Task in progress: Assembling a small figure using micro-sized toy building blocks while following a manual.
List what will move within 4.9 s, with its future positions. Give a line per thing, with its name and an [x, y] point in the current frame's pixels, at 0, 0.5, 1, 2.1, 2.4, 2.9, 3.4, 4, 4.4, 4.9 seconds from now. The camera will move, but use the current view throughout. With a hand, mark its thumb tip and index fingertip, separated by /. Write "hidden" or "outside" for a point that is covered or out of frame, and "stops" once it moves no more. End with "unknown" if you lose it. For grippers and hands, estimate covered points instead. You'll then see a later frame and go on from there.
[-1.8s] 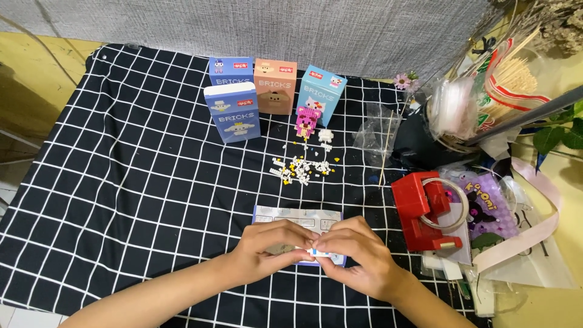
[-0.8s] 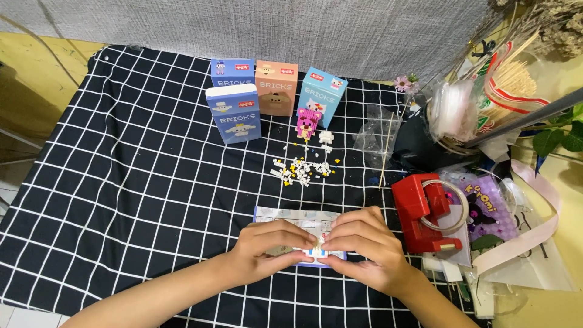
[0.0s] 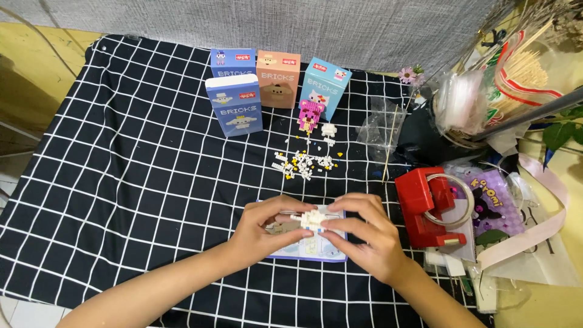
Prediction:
white micro-block figure with blue eyes: [313, 220] [301, 202] [300, 200] [303, 210] [303, 209] [300, 202] [301, 204] [302, 207] [304, 206] [306, 214]
left hand: [310, 239]/[312, 208] [301, 215]/[301, 189] [300, 213]/[300, 186] [304, 222]/[304, 197] [303, 221]/[304, 198] [300, 215]/[300, 190] [302, 217]/[302, 191] [303, 219]/[305, 193] [303, 218]/[306, 190] [305, 226]/[310, 187]
right hand: [320, 236]/[323, 222] [343, 225]/[335, 220] [344, 220]/[336, 212] [314, 243]/[306, 239] [314, 241]/[306, 236] [300, 249]/[291, 241] [293, 257]/[292, 253] [352, 215]/[341, 209] [352, 220]/[343, 206] [341, 231]/[336, 218]

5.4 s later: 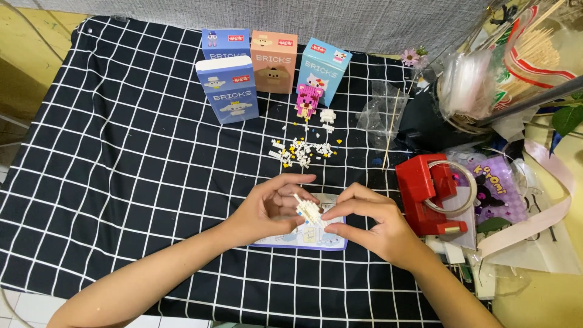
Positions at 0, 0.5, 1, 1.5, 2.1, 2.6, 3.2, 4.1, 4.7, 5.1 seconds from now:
white micro-block figure with blue eyes: [309, 211] [310, 214] [311, 207] [309, 206] [299, 197] [299, 199] [303, 201] [286, 182] [276, 160] [287, 171]
left hand: [305, 224]/[316, 178] [306, 230]/[319, 181] [310, 225]/[316, 179] [309, 221]/[315, 183] [305, 214]/[307, 193] [305, 215]/[308, 191] [310, 214]/[312, 191] [298, 191]/[297, 170] [281, 169]/[283, 146] [288, 179]/[294, 159]
right hand: [327, 228]/[320, 219] [321, 231]/[315, 225] [315, 227]/[311, 216] [313, 223]/[307, 214] [323, 214]/[319, 198] [319, 215]/[314, 201] [311, 213]/[309, 192] [309, 205]/[307, 185] [280, 220]/[280, 223] [279, 230]/[278, 223]

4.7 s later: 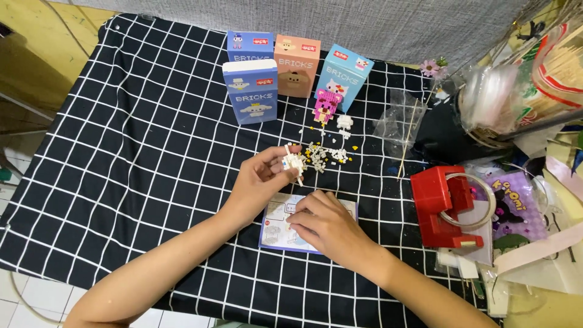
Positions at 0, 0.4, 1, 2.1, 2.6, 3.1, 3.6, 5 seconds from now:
white micro-block figure with blue eyes: [293, 163] [304, 174] [311, 193] [308, 198] [306, 198] [313, 200] [308, 204] [313, 200]
left hand: [298, 172]/[301, 149] [305, 182]/[311, 164] [315, 201]/[323, 183] [315, 205]/[320, 187] [314, 204]/[319, 190] [315, 208]/[316, 193] [314, 210]/[311, 201] [320, 215]/[321, 187]
right hand: [294, 223]/[294, 226] [292, 233]/[291, 226] [335, 200]/[320, 191] [324, 202]/[320, 189] [319, 203]/[321, 180] [320, 212]/[333, 172] [317, 209]/[327, 179] [328, 208]/[324, 197]

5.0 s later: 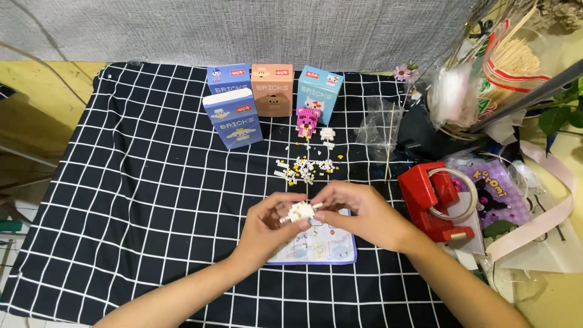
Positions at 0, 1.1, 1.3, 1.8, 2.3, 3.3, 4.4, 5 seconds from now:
white micro-block figure with blue eyes: [302, 212] [315, 231] [316, 234] [318, 241] [319, 239] [286, 186] stops
left hand: [309, 226]/[307, 200] [302, 237]/[304, 229] [304, 240]/[308, 234] [305, 243]/[306, 237] [307, 247]/[307, 237] [288, 197]/[288, 175] stops
right hand: [317, 218]/[311, 208] [330, 240]/[330, 217] [328, 244]/[331, 232] [329, 246]/[327, 238] [329, 243]/[328, 237] [322, 239]/[315, 234] [318, 248]/[312, 211] [355, 221]/[351, 220]

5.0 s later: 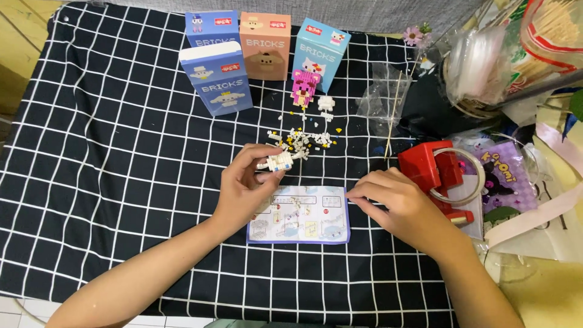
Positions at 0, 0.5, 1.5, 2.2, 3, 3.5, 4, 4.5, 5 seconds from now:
white micro-block figure with blue eyes: [279, 161] [279, 163] [279, 163] [276, 161] [268, 151] [314, 228] [311, 226] stops
left hand: [282, 174]/[280, 151] [283, 175]/[283, 153] [283, 175]/[281, 160] [279, 173]/[274, 151] [269, 161]/[264, 141] [310, 240]/[307, 232] [310, 237]/[308, 226] [268, 156]/[273, 144] [285, 133]/[293, 130]
right hand: [352, 202]/[349, 200] [354, 208]/[350, 208] [355, 212]/[351, 214] [345, 245]/[332, 198] [341, 243]/[333, 203] [340, 244]/[332, 204] [340, 244]/[329, 201] [340, 241]/[330, 201] [339, 234]/[330, 200]

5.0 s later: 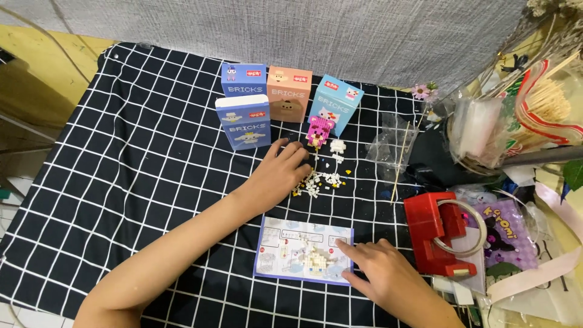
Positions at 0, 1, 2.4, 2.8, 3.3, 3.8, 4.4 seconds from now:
left hand: [298, 171]/[306, 169] [311, 216]/[305, 214] [273, 189]/[284, 183] [284, 183]/[286, 182] [289, 182]/[287, 176] [293, 225]/[286, 223] [290, 232]/[286, 230]
right hand: [343, 274]/[336, 239] [344, 271]/[336, 239] [308, 194]/[299, 188] [305, 200]/[302, 199] [315, 202]/[315, 204] [343, 198]/[342, 195] [351, 204]/[350, 199]

